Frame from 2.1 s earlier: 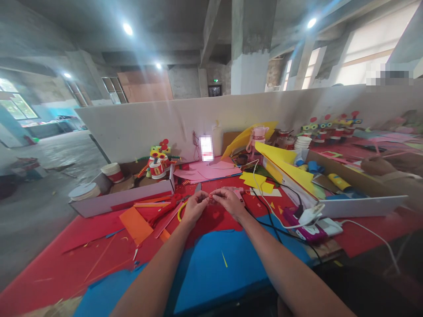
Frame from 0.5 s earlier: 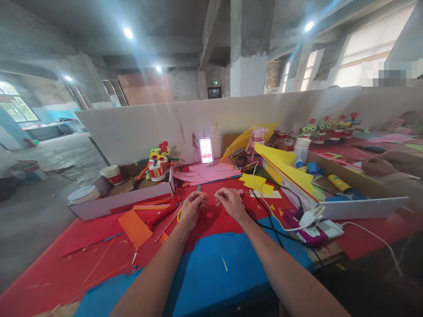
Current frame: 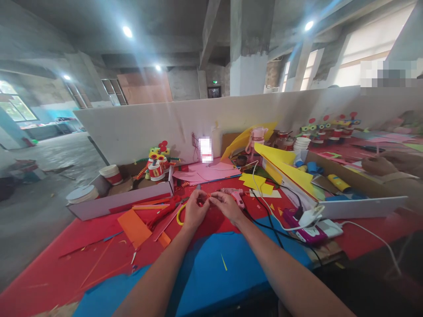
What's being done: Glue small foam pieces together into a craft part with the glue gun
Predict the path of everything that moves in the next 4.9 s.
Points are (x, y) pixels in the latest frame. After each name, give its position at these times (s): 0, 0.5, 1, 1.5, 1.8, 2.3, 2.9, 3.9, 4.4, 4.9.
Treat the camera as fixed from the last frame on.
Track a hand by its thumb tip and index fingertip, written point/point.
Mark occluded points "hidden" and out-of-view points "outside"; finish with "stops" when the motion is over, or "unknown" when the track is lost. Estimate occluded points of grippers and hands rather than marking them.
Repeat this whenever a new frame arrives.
right hand: (209, 198)/(208, 198) (212, 199)/(213, 195) (213, 199)/(212, 196) (212, 200)/(211, 197) (213, 200)/(211, 198) (213, 201)/(211, 198) (211, 201)/(211, 197) (212, 199)/(210, 196) (210, 202)/(209, 194) (216, 192)/(211, 194)

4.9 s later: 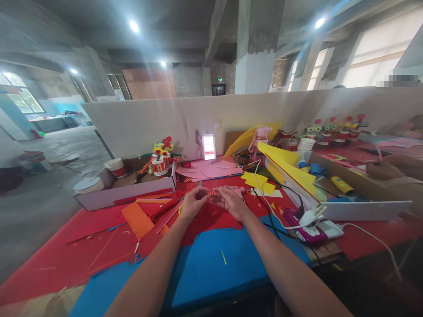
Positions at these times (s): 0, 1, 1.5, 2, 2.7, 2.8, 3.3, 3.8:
left hand: (211, 196)/(210, 193) (216, 200)/(218, 199) (214, 203)/(219, 201) (215, 203)/(220, 195) (209, 199)/(213, 196) (211, 198)/(213, 195) (212, 197)/(213, 191) (211, 196)/(211, 194)
right hand: (218, 188)/(213, 190) (223, 186)/(211, 190) (222, 184)/(208, 191) (224, 184)/(213, 191) (212, 197)/(211, 196) stops

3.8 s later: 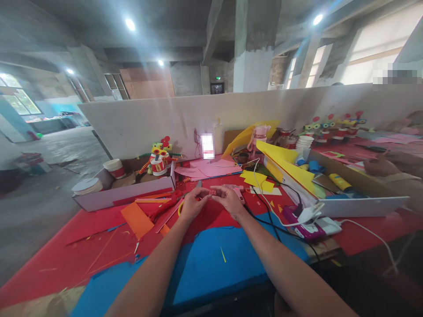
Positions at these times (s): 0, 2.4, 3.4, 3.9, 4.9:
left hand: (210, 196)/(210, 193) (196, 176)/(192, 174) (194, 178)/(192, 173) unknown
right hand: (211, 197)/(210, 188) (212, 191)/(212, 204) stops

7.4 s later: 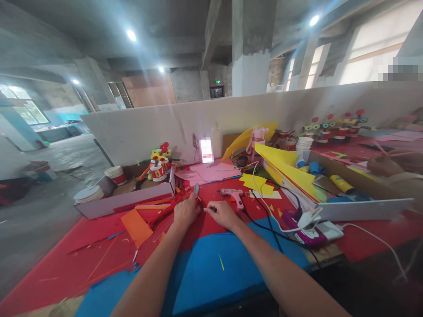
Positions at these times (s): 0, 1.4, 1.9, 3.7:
left hand: (197, 205)/(194, 200) (176, 198)/(178, 196) (173, 198)/(176, 193) unknown
right hand: (204, 209)/(208, 215) (210, 197)/(211, 203) (210, 200)/(211, 204) (210, 193)/(210, 200)

